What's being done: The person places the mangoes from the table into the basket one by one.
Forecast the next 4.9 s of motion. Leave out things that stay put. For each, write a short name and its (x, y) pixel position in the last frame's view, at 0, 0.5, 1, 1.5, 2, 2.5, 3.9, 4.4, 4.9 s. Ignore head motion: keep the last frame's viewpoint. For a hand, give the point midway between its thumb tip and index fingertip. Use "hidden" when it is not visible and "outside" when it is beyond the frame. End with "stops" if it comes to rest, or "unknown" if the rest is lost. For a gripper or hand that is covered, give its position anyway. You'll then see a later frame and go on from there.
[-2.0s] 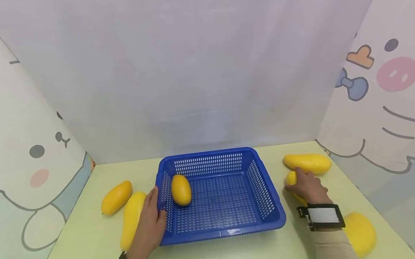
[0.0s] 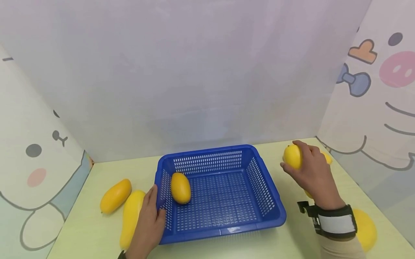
long yellow mango: (301, 168) (300, 165) (299, 164) (298, 166) (293, 167) (288, 167) (274, 166) (262, 163) (251, 162)
right hand: (290, 153) (288, 151) (288, 151) (286, 151) (281, 152) (277, 153) (261, 154) (250, 153) (238, 152)

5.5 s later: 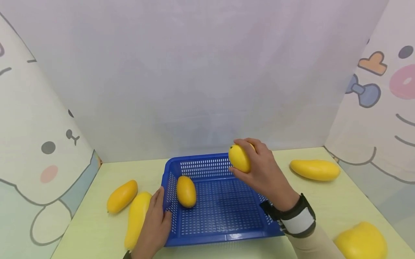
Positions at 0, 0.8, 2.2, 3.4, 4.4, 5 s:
long yellow mango: (246, 165) (236, 163) (219, 167) (216, 176) (211, 187) (208, 190)
right hand: (235, 156) (225, 156) (208, 161) (203, 165) (201, 169) (200, 170)

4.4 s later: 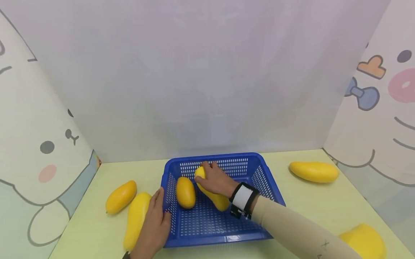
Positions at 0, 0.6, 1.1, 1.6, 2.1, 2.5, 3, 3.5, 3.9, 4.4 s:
long yellow mango: (211, 189) (208, 191) (208, 193) (207, 195) stops

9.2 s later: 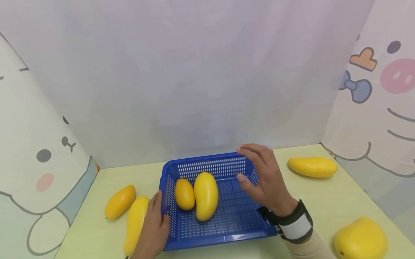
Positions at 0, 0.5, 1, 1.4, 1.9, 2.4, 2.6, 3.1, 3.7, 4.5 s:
right hand: (242, 163) (249, 161) (260, 159) (269, 160) (282, 162) (297, 163) (306, 163) (312, 170) (321, 178) unknown

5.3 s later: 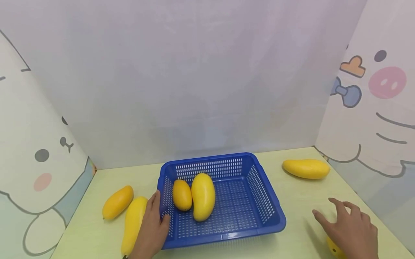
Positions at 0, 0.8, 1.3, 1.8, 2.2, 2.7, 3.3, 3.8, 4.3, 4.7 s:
large plump yellow mango: (352, 238) (352, 238) (353, 238) (349, 235) (347, 233) (346, 233) (344, 230) (341, 222) (339, 213) (336, 206)
right hand: (323, 205) (328, 210) (333, 214) (330, 215) (336, 218) (336, 219) (334, 216) (333, 204) (330, 195) (329, 189)

